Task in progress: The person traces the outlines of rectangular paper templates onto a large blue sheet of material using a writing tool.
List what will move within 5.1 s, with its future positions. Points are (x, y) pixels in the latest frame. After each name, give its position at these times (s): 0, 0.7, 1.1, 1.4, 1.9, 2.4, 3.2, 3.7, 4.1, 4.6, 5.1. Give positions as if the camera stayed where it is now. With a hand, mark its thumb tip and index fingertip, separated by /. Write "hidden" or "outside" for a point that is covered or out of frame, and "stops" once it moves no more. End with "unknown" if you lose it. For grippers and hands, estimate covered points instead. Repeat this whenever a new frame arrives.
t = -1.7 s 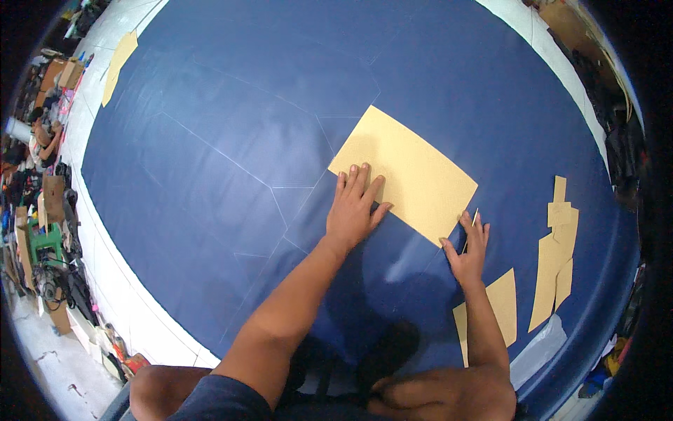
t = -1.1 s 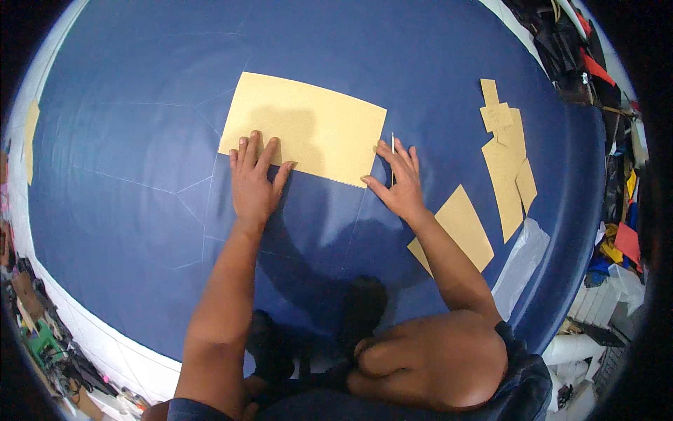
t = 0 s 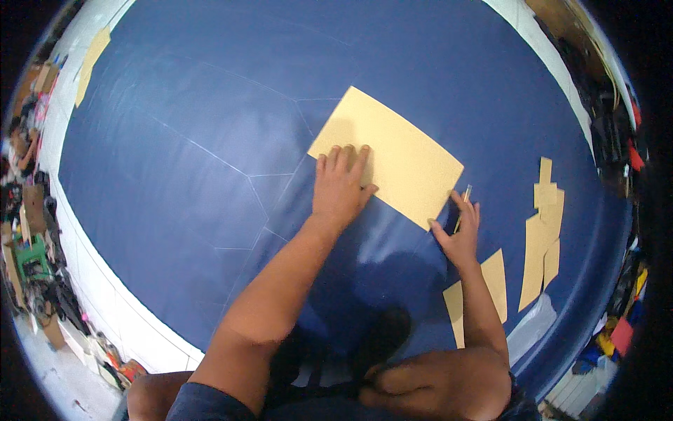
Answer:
thin marking pen: (463, 208) (369, 90) (375, 86) (410, 104) (450, 213) (444, 212) (463, 175) (328, 129) (328, 132) (360, 87) (370, 79)
left hand: (374, 187)/(366, 146) (375, 169)/(373, 138) (375, 172)/(373, 140) (377, 187)/(372, 136) (364, 185)/(366, 132) (361, 184)/(365, 131) (368, 189)/(367, 135) (372, 172)/(366, 142) (377, 185)/(368, 144) (377, 183)/(374, 136) (374, 187)/(372, 136)
right hand: (435, 221)/(456, 194) (360, 91)/(361, 92) (364, 86)/(365, 88) (400, 99)/(395, 96) (425, 220)/(443, 205) (422, 219)/(437, 204) (446, 169)/(451, 153) (321, 139)/(321, 139) (320, 143)/(320, 142) (352, 93)/(353, 91) (362, 82)/(362, 82)

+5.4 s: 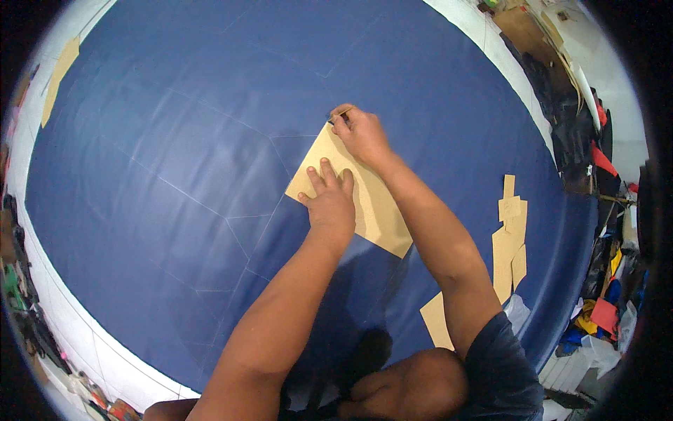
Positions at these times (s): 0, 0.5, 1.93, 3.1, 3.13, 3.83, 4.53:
large rectangular yellow paper template: (356, 191) (357, 188) (356, 192) (359, 191) (359, 190) (361, 191) (407, 137)
thin marking pen: (341, 114) (391, 155) (436, 195) (412, 249) (412, 249) (440, 193) (431, 236)
left hand: (342, 209)/(343, 171) (344, 222)/(348, 167) (377, 233)/(405, 197) (374, 230)/(407, 196) (374, 230)/(407, 196) (377, 230)/(405, 197) (416, 170)/(415, 141)
right hand: (335, 116)/(334, 114) (386, 155)/(385, 152) (433, 196)/(433, 192) (406, 255)/(406, 253) (406, 255)/(406, 253) (438, 196)/(437, 189) (425, 236)/(429, 227)

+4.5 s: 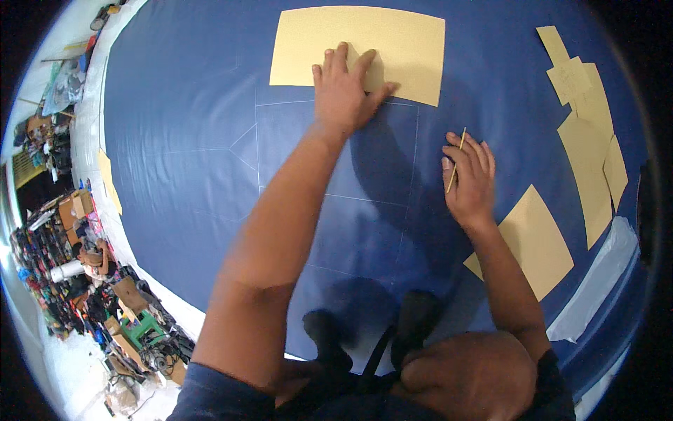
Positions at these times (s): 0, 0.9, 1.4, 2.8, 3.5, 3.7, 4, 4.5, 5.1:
thin marking pen: (456, 159) (461, 159) (430, 78) (473, 94) stops
left hand: (390, 84)/(369, 51) (179, 184)/(185, 186) (245, 93)/(245, 80) (278, 90)/(277, 64) stops
right hand: (447, 162)/(448, 148) (449, 169)/(455, 159) (417, 86)/(417, 68) (441, 92)/(468, 82) stops

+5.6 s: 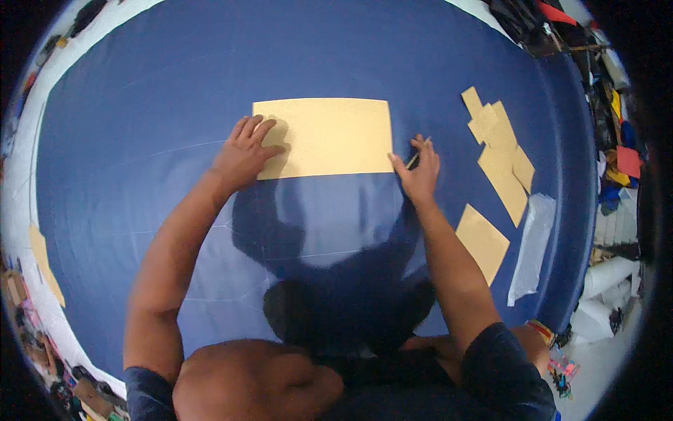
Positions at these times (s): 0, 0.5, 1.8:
thin marking pen: (417, 154) (422, 154) (261, 128)
left hand: (263, 167)/(283, 149) (318, 174)/(315, 141) (323, 177)/(315, 150)
right hand: (392, 158)/(414, 142) (396, 158)/(422, 139) (259, 137)/(260, 132)

